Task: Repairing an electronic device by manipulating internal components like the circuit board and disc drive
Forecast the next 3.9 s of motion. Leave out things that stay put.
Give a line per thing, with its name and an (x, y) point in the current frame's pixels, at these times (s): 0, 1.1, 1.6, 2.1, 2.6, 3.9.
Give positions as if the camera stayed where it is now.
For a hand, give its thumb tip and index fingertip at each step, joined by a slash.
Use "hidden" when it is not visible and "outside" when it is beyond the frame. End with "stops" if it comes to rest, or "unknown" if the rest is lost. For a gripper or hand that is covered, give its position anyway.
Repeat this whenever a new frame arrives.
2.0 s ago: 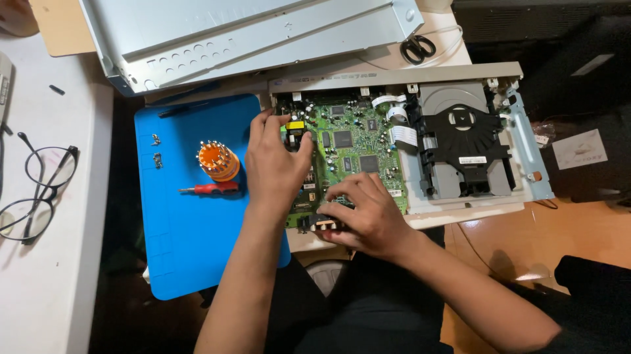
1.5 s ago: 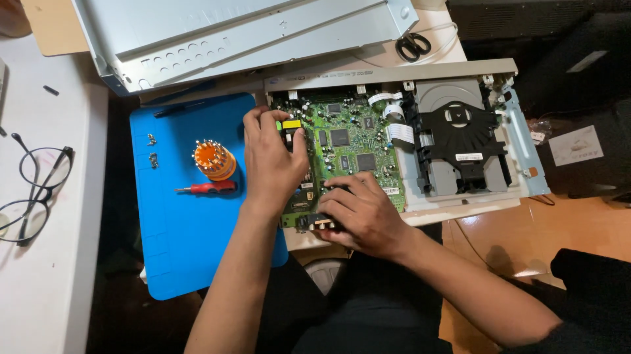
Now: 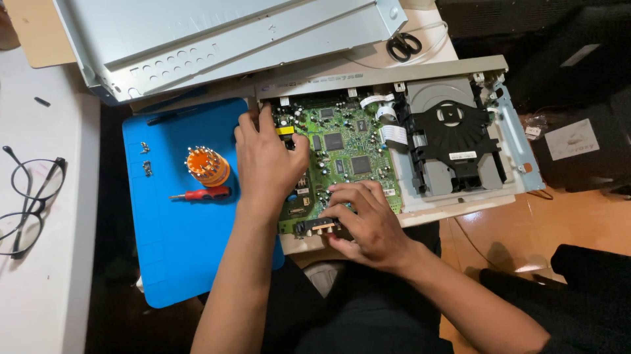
left hand: (294, 138)/(268, 109) (294, 136)/(275, 109) (295, 135)/(276, 113) (292, 142)/(278, 115) (294, 141)/(278, 114) (293, 141)/(277, 133)
right hand: (327, 230)/(325, 215) (329, 100)/(330, 78) (330, 97)/(332, 82) (334, 96)/(334, 83) (343, 100)/(329, 80) (370, 118)/(380, 100)

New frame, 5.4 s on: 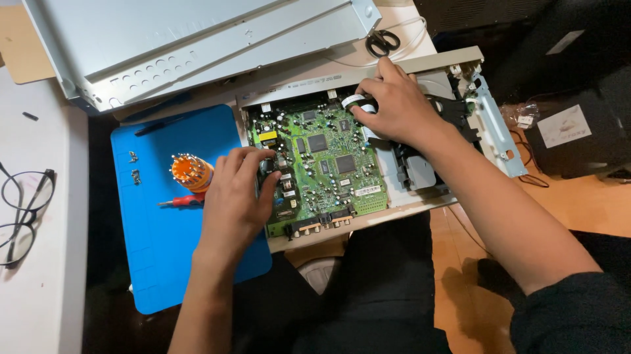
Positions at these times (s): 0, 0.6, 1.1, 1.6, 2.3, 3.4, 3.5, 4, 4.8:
left hand: (277, 174)/(271, 153) (335, 230)/(327, 215) (333, 229)/(335, 208) (316, 231)/(321, 206) (279, 227)/(283, 201) (269, 231)/(278, 200) (266, 218)/(274, 191) (283, 157)/(267, 146) (274, 154)/(264, 147)
right hand: (354, 110)/(359, 97) (351, 205)/(342, 188) (344, 225)/(340, 201) (352, 215)/(350, 207) (334, 212)/(339, 199) (333, 219)/(332, 195) (325, 233)/(326, 188) (362, 79)/(346, 62) (361, 75)/(342, 64)

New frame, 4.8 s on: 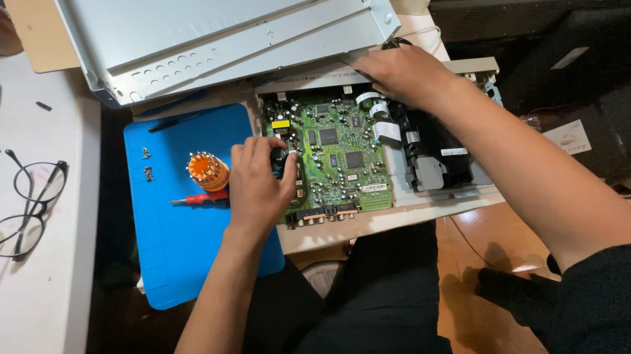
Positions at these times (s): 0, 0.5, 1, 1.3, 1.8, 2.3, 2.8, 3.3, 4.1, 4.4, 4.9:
open DVD player with green circuit board and disc drive: (385, 148) (385, 149) (386, 151) (388, 152) (388, 151) (387, 153) (385, 155) (382, 159) (386, 160) (389, 161) (393, 157)
left hand: (292, 155)/(283, 149) (293, 157)/(276, 127) (301, 144)/(275, 119) (292, 140)/(276, 134) (290, 141)/(278, 136) (287, 143)/(277, 136) (256, 135)/(256, 114) (272, 212)/(268, 175) (276, 208)/(276, 183) stops
right hand: (377, 81)/(359, 69) (375, 89)/(360, 71) (334, 96)/(340, 79) (335, 99)/(339, 82) (327, 100)/(331, 87) (327, 101)/(327, 84) (285, 159)/(276, 134) (282, 162)/(281, 139) (328, 247)/(321, 215) (325, 240)/(330, 220) (321, 237)/(332, 224)

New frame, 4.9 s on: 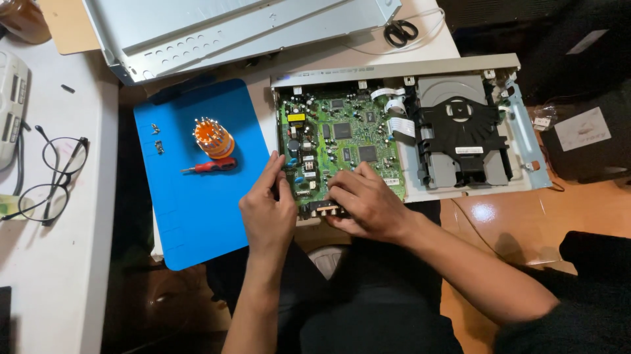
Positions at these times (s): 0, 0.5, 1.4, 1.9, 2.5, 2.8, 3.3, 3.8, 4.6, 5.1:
left hand: (281, 177)/(283, 153) (284, 159)/(283, 141) (347, 222)/(336, 188) (340, 202)/(342, 188) (342, 203)/(344, 185) (342, 206)/(344, 188) (347, 208)/(345, 190) (328, 88)/(337, 75) (327, 85)/(334, 67) (346, 81)/(334, 69)
right hand: (322, 213)/(334, 202) (327, 211)/(328, 198) (377, 199)/(397, 186) (401, 231)/(414, 203) (397, 211)/(385, 198) (385, 207)/(386, 203) (381, 192)/(380, 194) (375, 189)/(376, 195) (376, 196)/(372, 192) (377, 198)/(372, 197)

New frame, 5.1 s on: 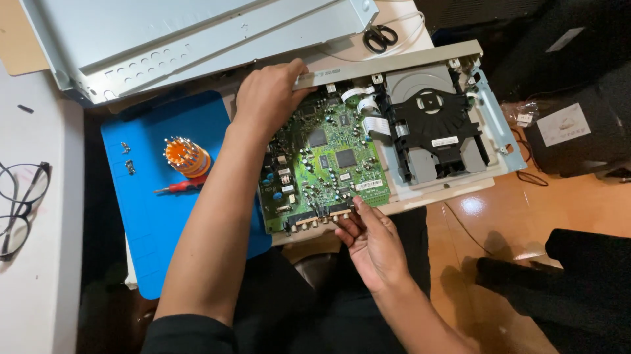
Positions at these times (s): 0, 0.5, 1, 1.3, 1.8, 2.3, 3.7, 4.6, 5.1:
open DVD player with green circuit board and disc drive: (374, 143) (373, 141) (373, 143) (376, 138) (375, 136) (374, 140) (399, 153) (435, 158) (432, 157)
left hand: (312, 88)/(297, 77) (312, 86)/(301, 80) (301, 90)/(300, 82) (309, 89)/(300, 83) (313, 90)/(302, 81) (350, 136)/(335, 133) (393, 254)/(367, 234) (341, 154)/(339, 132) (340, 149)/(339, 130)
right hand: (359, 202)/(354, 202) (359, 200)/(355, 199) (364, 213)/(365, 214) (373, 220)/(374, 211) (381, 223)/(372, 201) (375, 215)/(372, 212) (406, 199)/(407, 191) (475, 205)/(481, 202) (468, 201)/(470, 198)

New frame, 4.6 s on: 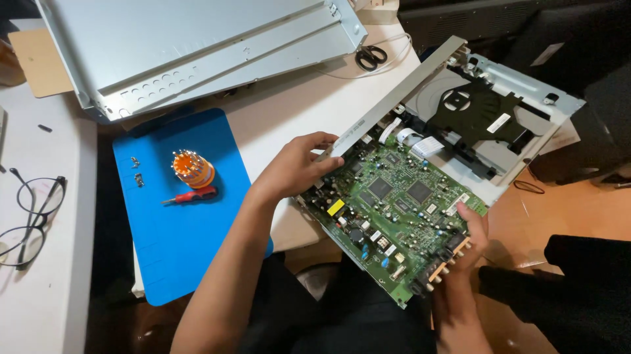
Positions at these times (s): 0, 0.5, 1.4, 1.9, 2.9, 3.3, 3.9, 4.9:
open DVD player with green circuit board and disc drive: (429, 163) (426, 163) (393, 153) (385, 146) (409, 142) (437, 121) (419, 95) (390, 97)
left hand: (340, 161)/(337, 141) (339, 156)/(337, 140) (278, 183)/(249, 162) (278, 181)/(265, 164) (365, 239)/(320, 209) (303, 173)/(320, 161) (362, 112)/(352, 103) (317, 93)/(323, 93)
right hand: (470, 208)/(476, 205) (464, 204)/(465, 203) (407, 203)/(416, 188) (380, 205)/(400, 182) (449, 203)/(450, 188) (498, 178)/(501, 156) (500, 97)/(482, 87) (461, 96)/(443, 73)

